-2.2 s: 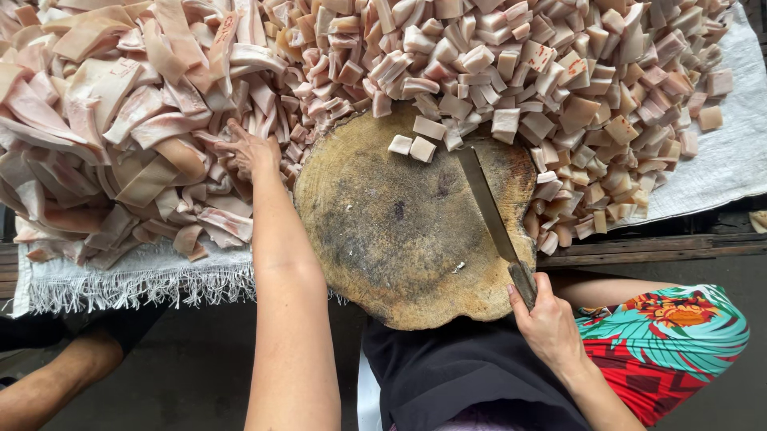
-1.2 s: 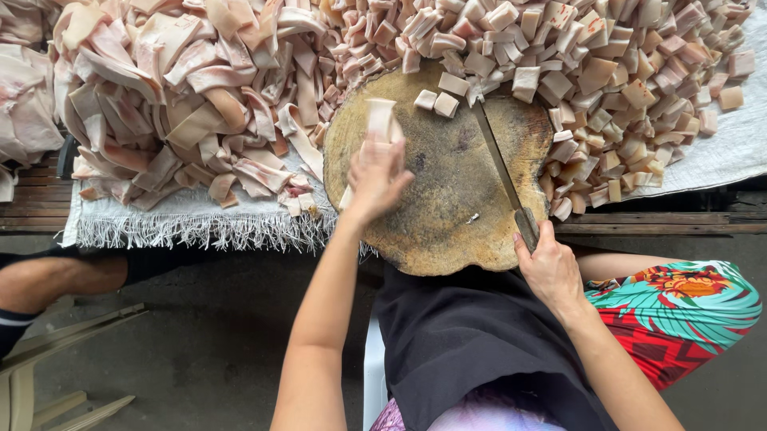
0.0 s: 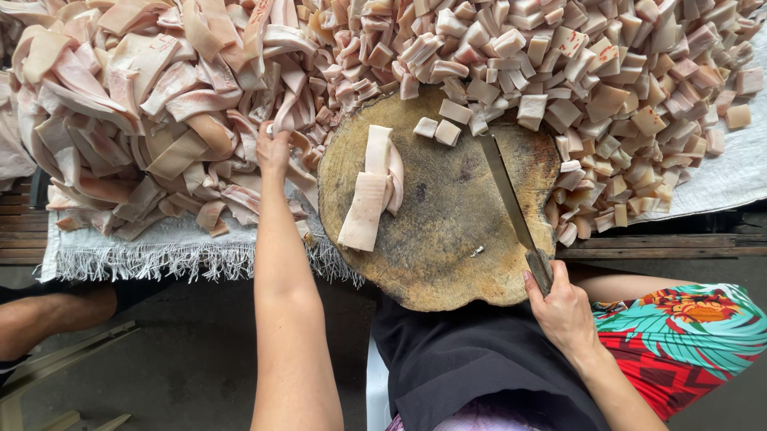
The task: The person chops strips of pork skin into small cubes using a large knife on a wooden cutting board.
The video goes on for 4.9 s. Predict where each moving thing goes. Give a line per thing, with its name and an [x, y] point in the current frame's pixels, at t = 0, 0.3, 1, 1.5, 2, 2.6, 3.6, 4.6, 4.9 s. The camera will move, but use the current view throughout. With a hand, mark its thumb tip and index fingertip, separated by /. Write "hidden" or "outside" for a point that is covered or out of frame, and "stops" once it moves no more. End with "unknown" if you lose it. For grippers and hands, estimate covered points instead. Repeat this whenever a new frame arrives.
large knife: [512, 206] [509, 204] [531, 202] [530, 199] [530, 198] [529, 197] [491, 211] [522, 188] [559, 184]
short pork skin piece: hidden [282, 148] [550, 326] [550, 326] [550, 326] [550, 326] [550, 326] [554, 328] [592, 290]
pale pink pork skin strip: [288, 102] [231, 99] [427, 208] [442, 204] [442, 187] [346, 148] stops
flat cream pork skin strip: hidden hidden [430, 255] [443, 261] [430, 241] [345, 208] stops
left hand: [287, 129]/[279, 123] [256, 123]/[234, 104] [418, 176]/[408, 177] [464, 216]/[438, 161] [441, 196]/[440, 174] [338, 177]/[333, 143] [447, 232]/[437, 201] [448, 209]/[445, 182] [484, 208]/[478, 188]
right hand: [525, 274]/[543, 267] [526, 274]/[543, 267] [540, 273]/[558, 262] [539, 269]/[557, 260] [538, 267]/[555, 260] [538, 267]/[554, 261] [520, 313]/[533, 290] [537, 276]/[541, 265] [555, 264]/[568, 255]

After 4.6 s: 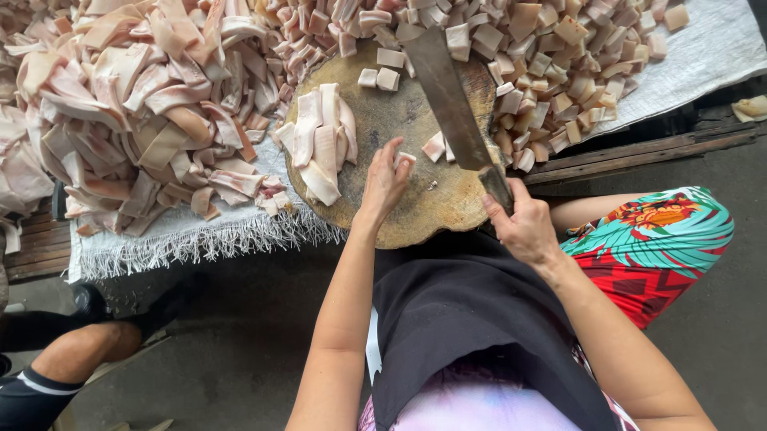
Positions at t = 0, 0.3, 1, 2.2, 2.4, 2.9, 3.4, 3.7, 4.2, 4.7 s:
large knife: [458, 117] [496, 109] [501, 112] [450, 142] [451, 133] [436, 149] [426, 162] [439, 142] [482, 127] [484, 125]
long straight pork skin strip: [450, 121] [450, 121] [450, 121] [438, 165] [434, 164] [430, 163] [420, 172] [408, 168] hidden hidden
short pork skin piece: [405, 158] [447, 133] hidden hidden hidden hidden hidden hidden hidden hidden
left hand: [407, 160]/[400, 136] [442, 154]/[434, 137] [450, 83]/[428, 76] [407, 177]/[403, 172] [404, 176]/[401, 172] [409, 171]/[405, 167] [413, 171]/[409, 168] [403, 167]/[402, 163] [431, 157]/[441, 143] [360, 43]/[356, 22]
right hand: [486, 196]/[493, 188] [506, 185]/[520, 177] [510, 185]/[523, 186] [475, 200]/[494, 183] [482, 196]/[494, 186] [469, 208]/[486, 195] [457, 221]/[475, 212] [476, 216]/[487, 205] [502, 196]/[521, 193] [503, 195]/[523, 191]

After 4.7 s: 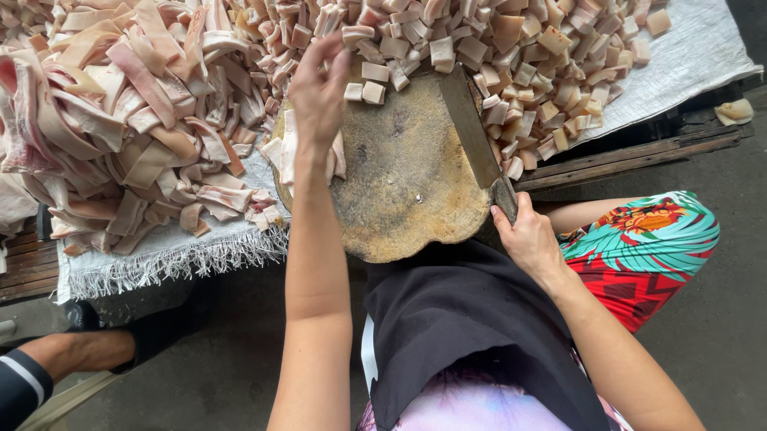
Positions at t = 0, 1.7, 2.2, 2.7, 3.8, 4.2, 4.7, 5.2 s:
wide pork skin strip: [314, 165] [314, 165] [314, 165] [328, 155] [394, 194] [394, 193] [404, 201] [337, 183]
ragged white pork skin strip: hidden hidden hidden hidden [387, 169] [366, 149] [397, 140] [397, 140]
left hand: [344, 59]/[340, 38] [404, 6]/outside [309, 44]/[303, 43] [320, 151]/[308, 148] [365, 186]/[366, 174] [349, 170]/[361, 168] [402, 215]/[384, 205] [342, 176]/[333, 163]

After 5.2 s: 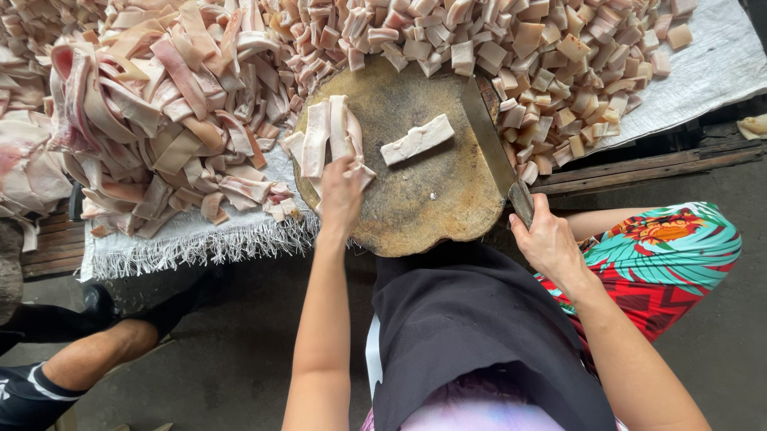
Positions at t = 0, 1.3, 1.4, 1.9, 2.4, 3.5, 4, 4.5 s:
large knife: [491, 146] [452, 141] [453, 141] [445, 106] [448, 95] [441, 139] [505, 132] [502, 134]
wide pork skin strip: [357, 177] [344, 192] stops
ragged white pork skin strip: [417, 140] [439, 162] [437, 164] [440, 162] [432, 160] [421, 170] hidden hidden
left hand: [361, 172]/[353, 158] [412, 170]/[408, 166] [410, 170]/[406, 166] [415, 167]/[412, 165] [417, 164]/[415, 162] [418, 166]/[410, 158] [462, 131]/[441, 102] [337, 201]/[319, 193]
right hand: [513, 216]/[530, 204] [480, 200]/[497, 182] [481, 203]/[499, 191] [477, 198]/[493, 180] [479, 193]/[494, 175] [474, 204]/[483, 210] [515, 204]/[530, 201] [513, 204]/[526, 200]

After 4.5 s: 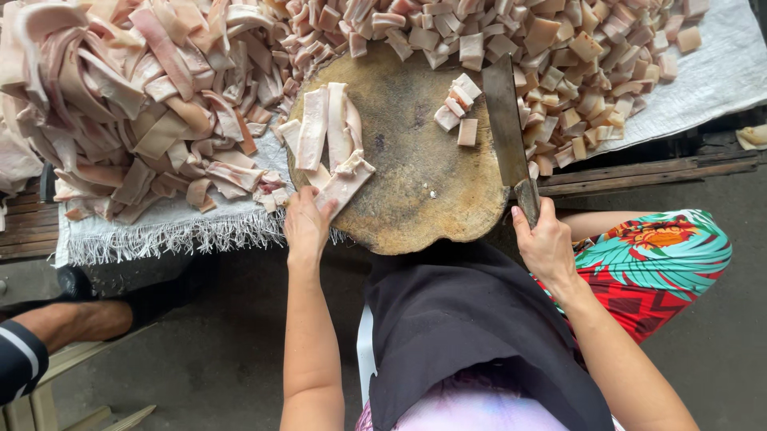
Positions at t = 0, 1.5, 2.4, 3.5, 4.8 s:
large knife: [508, 134] [449, 150] [453, 124] [426, 147] [413, 151]
wide pork skin strip: [343, 186] [426, 170] [420, 158] [418, 160] [410, 165]
left hand: [334, 197]/[316, 188] [405, 171]/[397, 166] [408, 160]/[404, 156] [409, 158]/[404, 150] [415, 175]/[404, 157]
right hand: [516, 208]/[530, 204] [476, 209]/[494, 195] [484, 199]/[498, 187] [458, 205]/[476, 196] [447, 215]/[467, 204]

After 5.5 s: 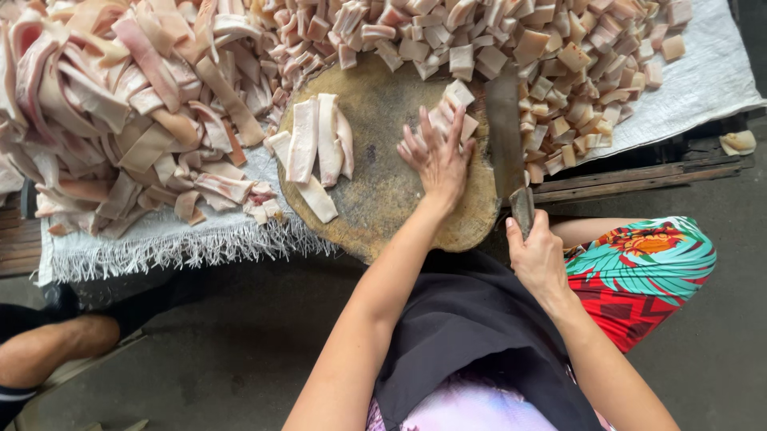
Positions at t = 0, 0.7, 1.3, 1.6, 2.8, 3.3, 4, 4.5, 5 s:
large knife: [507, 144] [499, 140] [479, 162] [479, 157] [433, 119] [439, 139] [422, 132] [409, 157] [458, 132]
narrow pink pork skin strip: [340, 132] [343, 116] [339, 117] [421, 191] [413, 175] [405, 181] [410, 179] [404, 183] [417, 168]
long white pork skin strip: [320, 125] [322, 107] [324, 126] [323, 143] stops
bunch of pork skin cubes: [453, 114] [429, 94] stops
left hand: [471, 144]/[460, 112] [365, 116]/[353, 106] [349, 146]/[351, 137] [387, 174]/[386, 160] [390, 187]/[387, 180] [386, 186]/[384, 183] [393, 182]/[393, 180] [393, 181]/[394, 180] [419, 172]/[401, 165]
right hand: [509, 222]/[523, 222] [507, 216]/[524, 212] [499, 231]/[514, 223] [497, 230]/[513, 224] [473, 229]/[488, 207] [470, 213]/[482, 202] [459, 211]/[473, 199] [445, 218]/[461, 213] [483, 220]/[495, 206]

